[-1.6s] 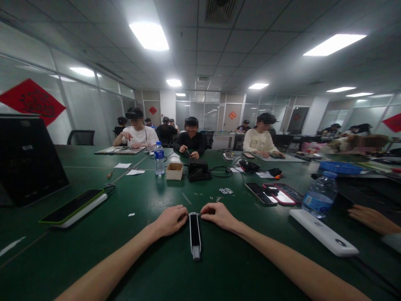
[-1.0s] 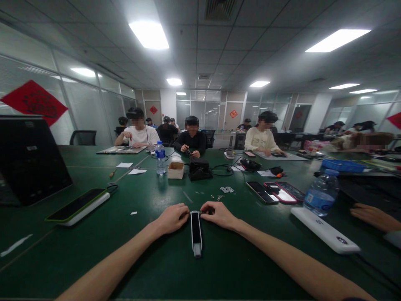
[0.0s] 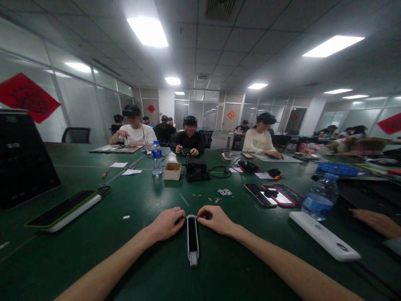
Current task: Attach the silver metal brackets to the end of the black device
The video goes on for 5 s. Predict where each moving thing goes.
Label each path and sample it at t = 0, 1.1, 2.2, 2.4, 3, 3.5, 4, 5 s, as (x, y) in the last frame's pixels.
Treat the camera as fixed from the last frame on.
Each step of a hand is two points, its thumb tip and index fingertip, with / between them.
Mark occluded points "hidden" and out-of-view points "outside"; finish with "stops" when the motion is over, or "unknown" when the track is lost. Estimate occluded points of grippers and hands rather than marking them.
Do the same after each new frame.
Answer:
small silver metal bracket: hidden hidden hidden hidden hidden hidden (209, 199) (197, 203)
left hand: (184, 220)/(185, 222) (184, 220)/(184, 222) (185, 219)/(184, 222) (186, 219)/(184, 222) (187, 219)/(187, 218) (186, 219)/(187, 217) (186, 220)/(187, 218) (187, 216)/(186, 212)
right hand: (198, 219)/(197, 218) (197, 220)/(195, 218) (212, 199)/(208, 198) (212, 199)/(209, 199) (212, 200)/(209, 199) (213, 201)/(211, 201) (212, 201)/(211, 200) (198, 203)/(197, 202)

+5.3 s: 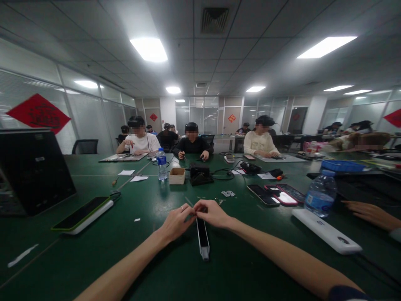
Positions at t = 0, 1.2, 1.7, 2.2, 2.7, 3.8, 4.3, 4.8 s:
right hand: (197, 214)/(193, 212) (202, 216)/(197, 212) (208, 219)/(207, 218) (208, 218)/(207, 218) (208, 218)/(207, 217) (274, 188)/(270, 194) stops

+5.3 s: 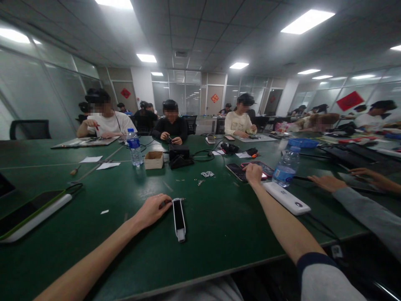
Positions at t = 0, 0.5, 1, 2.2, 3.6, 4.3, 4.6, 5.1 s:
small silver metal bracket: hidden hidden hidden (197, 184) (196, 183) (169, 194) stops
left hand: (172, 203)/(172, 204) (171, 203)/(173, 204) (171, 203)/(172, 204) (169, 205)/(170, 204) (169, 206)/(171, 203) (166, 197)/(167, 196) stops
right hand: (250, 164)/(243, 169) (250, 165)/(243, 169) (250, 165)/(243, 169) (198, 182)/(197, 182) (195, 183)/(194, 180) (170, 196)/(173, 189) (166, 198)/(171, 192) (167, 197)/(172, 192)

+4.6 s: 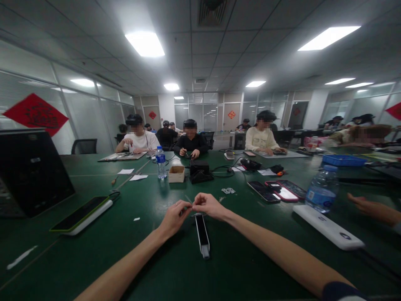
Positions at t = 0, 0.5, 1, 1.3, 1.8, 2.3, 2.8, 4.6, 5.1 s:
small silver metal bracket: (192, 207) (193, 209) (199, 214) stops
left hand: (191, 209)/(192, 209) (191, 210)/(193, 209) (189, 217)/(192, 218) (189, 218)/(192, 219) (189, 218)/(191, 217) (191, 219)/(193, 219) stops
right hand: (191, 210)/(195, 204) (192, 209)/(196, 205) (210, 217)/(209, 217) (208, 216)/(207, 215) (208, 216)/(206, 216) stops

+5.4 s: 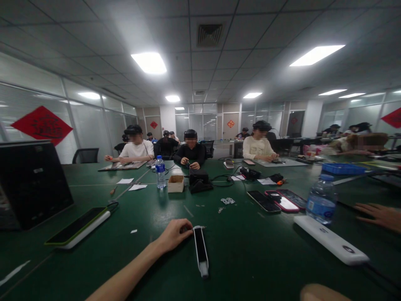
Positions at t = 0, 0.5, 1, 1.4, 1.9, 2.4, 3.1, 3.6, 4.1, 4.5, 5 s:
right hand: (349, 216)/(324, 206) (226, 202)/(223, 203) (224, 208)/(221, 208) (225, 208)/(224, 209) (226, 206)/(225, 208) (228, 207)/(226, 207) (223, 211)/(226, 212) (256, 190)/(258, 190) (274, 194)/(273, 196) (272, 195)/(272, 197) (274, 193)/(275, 195)

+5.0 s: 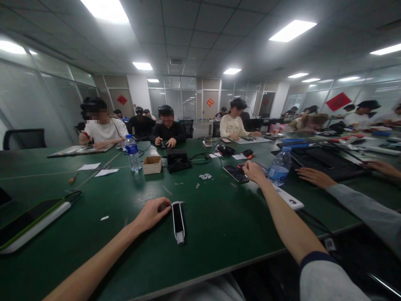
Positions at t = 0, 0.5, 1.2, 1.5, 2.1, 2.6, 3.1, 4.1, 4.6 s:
small silver metal bracket: hidden hidden (198, 185) (170, 199) (171, 199) (177, 203) stops
left hand: (171, 207)/(172, 206) (171, 207)/(172, 206) (169, 202)/(169, 197) (169, 203)/(171, 200) (166, 201)/(169, 199) (167, 209)/(169, 207) (168, 208)/(171, 207) stops
right hand: (244, 166)/(245, 167) (244, 166)/(244, 168) (200, 182)/(201, 183) (171, 203)/(171, 204) (172, 198)/(172, 200) (186, 205)/(185, 204) stops

